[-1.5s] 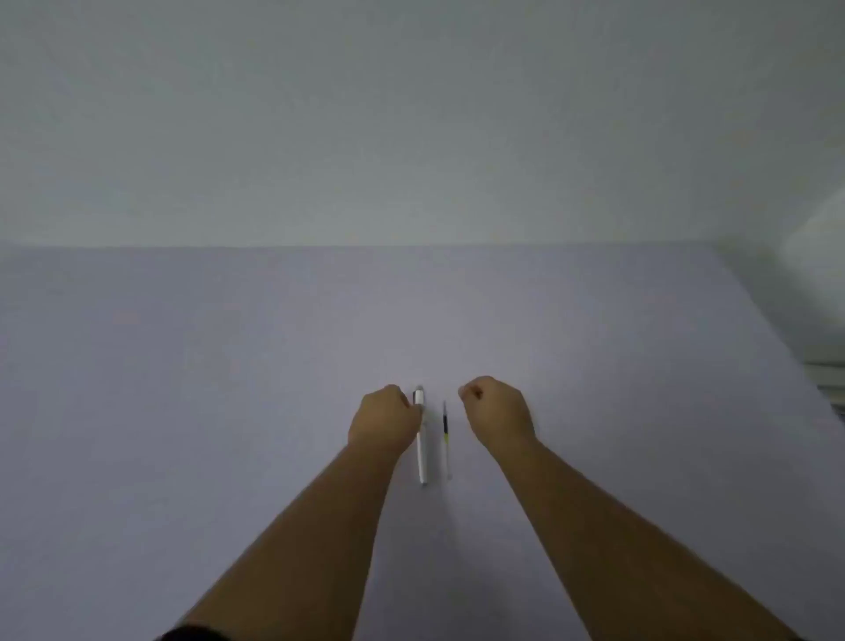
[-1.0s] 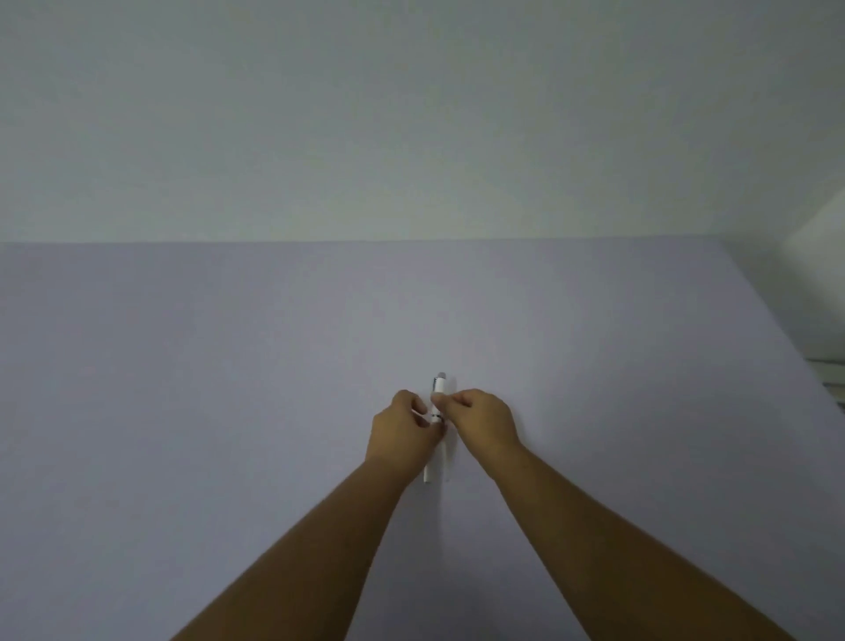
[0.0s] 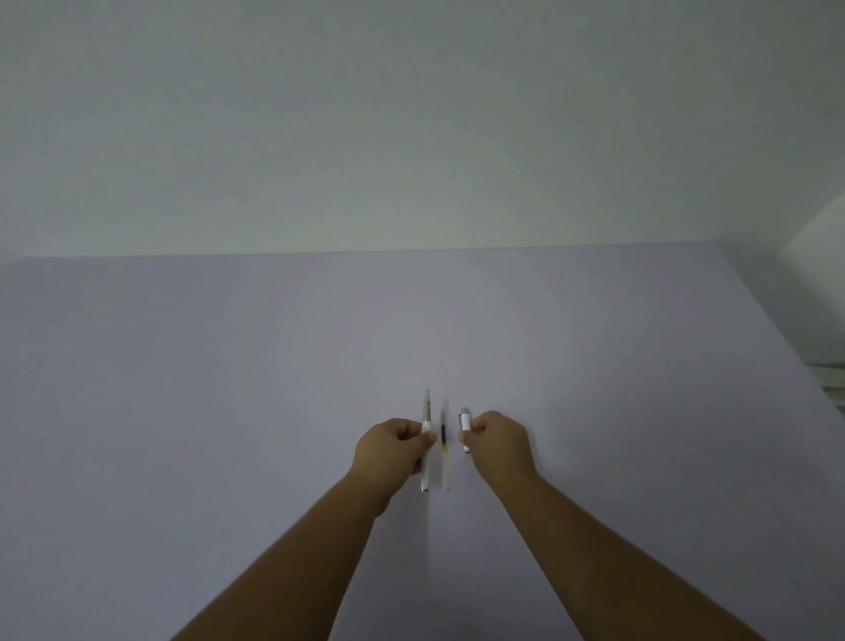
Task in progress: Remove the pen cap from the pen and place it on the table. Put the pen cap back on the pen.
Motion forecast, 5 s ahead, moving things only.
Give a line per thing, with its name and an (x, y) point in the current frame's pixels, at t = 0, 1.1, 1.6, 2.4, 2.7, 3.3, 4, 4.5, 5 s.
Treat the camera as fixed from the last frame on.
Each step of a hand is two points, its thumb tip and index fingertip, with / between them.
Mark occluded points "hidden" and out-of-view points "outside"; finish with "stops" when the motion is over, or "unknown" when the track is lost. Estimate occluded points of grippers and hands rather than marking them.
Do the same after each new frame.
white pen barrel: (425, 456) (444, 463) (439, 461) (444, 465) (443, 467) (442, 464) (439, 463) (440, 461) (436, 468)
metal pen tip section: (428, 404) (455, 403) (453, 402) (458, 406) (455, 406) (455, 404) (452, 401) (455, 396) (492, 417)
left hand: (430, 431)/(429, 440) (451, 428)/(458, 449) (448, 427)/(450, 447) (451, 431)/(454, 452) (451, 431)/(455, 454) (451, 427)/(455, 448) (449, 425)/(452, 448) (448, 424)/(452, 449) (445, 439)/(448, 456)
right hand: (462, 428)/(470, 436) (439, 400)/(441, 414) (444, 398)/(440, 401) (442, 403)/(443, 400) (443, 400)/(442, 398) (440, 399)/(442, 392) (443, 401)/(443, 376) (439, 397)/(442, 402) (490, 419)/(486, 426)

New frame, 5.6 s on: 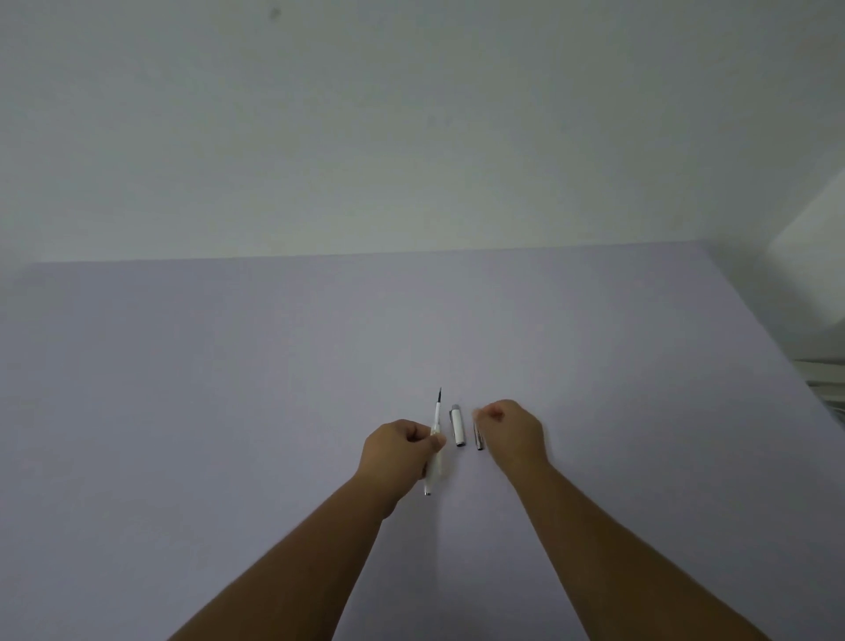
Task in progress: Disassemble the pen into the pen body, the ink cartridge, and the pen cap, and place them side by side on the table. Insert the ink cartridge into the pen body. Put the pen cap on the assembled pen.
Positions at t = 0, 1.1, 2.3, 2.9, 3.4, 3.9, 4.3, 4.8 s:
white pen barrel: (432, 460) (431, 458) (405, 440) (415, 431) (417, 430) (413, 438) (414, 436) (423, 436)
metal pen tip section: (478, 434) (473, 433) (473, 433) (473, 433) (473, 433) (467, 433) (467, 396) (448, 375)
white ink cartridge: (437, 408) (475, 443) stops
clear cartridge with dark ink: (438, 458) (438, 458) (433, 392) (425, 402) (424, 407) (419, 409) (420, 410) (432, 411)
left hand: (438, 433)/(435, 441) (438, 433)/(435, 442) (407, 443)/(403, 437) (416, 434)/(411, 427) (418, 434)/(415, 435) (416, 437)/(414, 438) (417, 438)/(413, 439) (427, 437)/(422, 433)
right hand: (475, 409)/(480, 420) (490, 417)/(496, 416) (433, 397)/(431, 405) (422, 404)/(423, 412) (454, 386)/(453, 402) (474, 420)/(479, 429) (467, 395)/(470, 411) (448, 372)/(443, 378)

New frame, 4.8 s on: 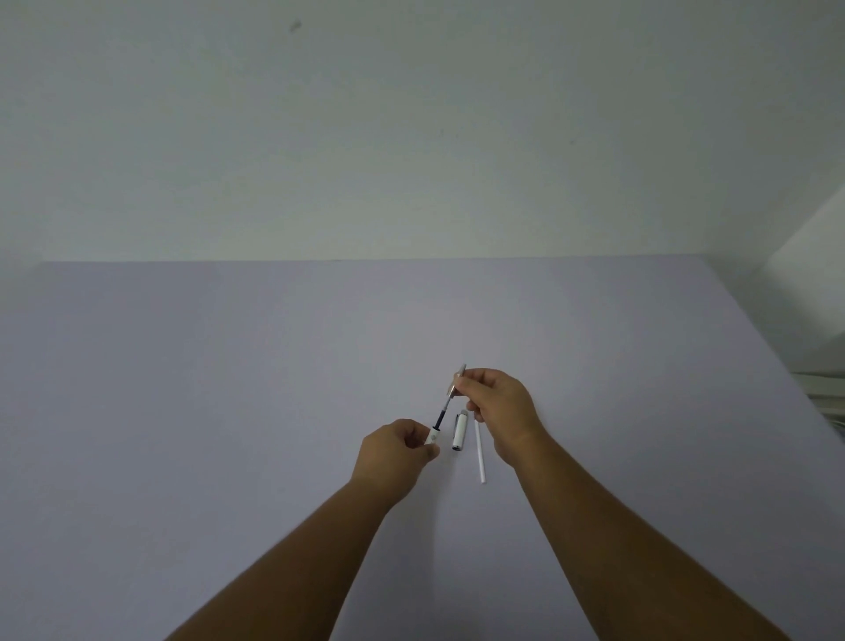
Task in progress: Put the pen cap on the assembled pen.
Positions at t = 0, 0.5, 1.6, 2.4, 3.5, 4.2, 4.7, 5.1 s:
white pen barrel: (430, 440) (432, 434) (439, 437) (443, 434) (448, 429) (430, 443) (407, 460) (425, 452)
white pen cap: (459, 431) (459, 431) (459, 431) (459, 431) (459, 431) (459, 431) (452, 413) (453, 368)
metal pen tip section: (457, 381) (444, 399) (455, 394) (460, 397) (465, 394) (437, 391) (414, 411) (437, 405)
left hand: (434, 441)/(430, 438) (436, 431)/(435, 429) (446, 427)/(443, 425) (449, 431)/(444, 427) (455, 424)/(447, 423) (440, 425)/(433, 426) (416, 445)/(413, 447) (436, 437)/(431, 438)
right hand: (457, 377)/(452, 383) (440, 401)/(436, 396) (439, 383)/(454, 406) (442, 393)/(466, 412) (445, 391)/(465, 411) (464, 385)/(465, 404) (451, 411)/(462, 409) (445, 369)/(444, 371)

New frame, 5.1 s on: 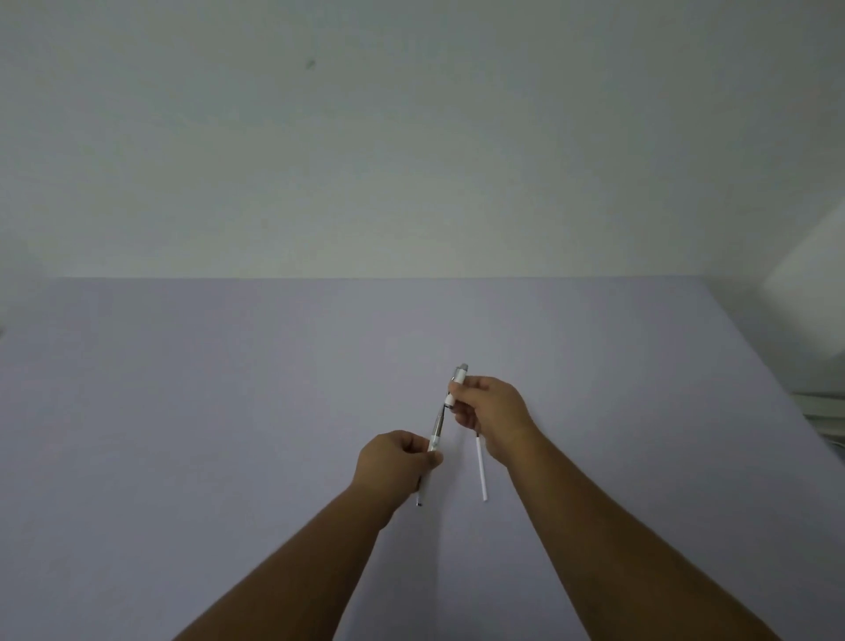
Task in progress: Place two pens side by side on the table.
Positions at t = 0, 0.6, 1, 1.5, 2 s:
white pen barrel: (428, 468) (439, 466) (440, 461) (444, 476) (448, 480)
white pen cap: (456, 386) (456, 406) (451, 404) (446, 428) (446, 431)
right hand: (448, 386)/(447, 389) (447, 413)/(447, 416) (470, 399)/(466, 410) (482, 462)/(479, 455) (474, 461)/(473, 456)

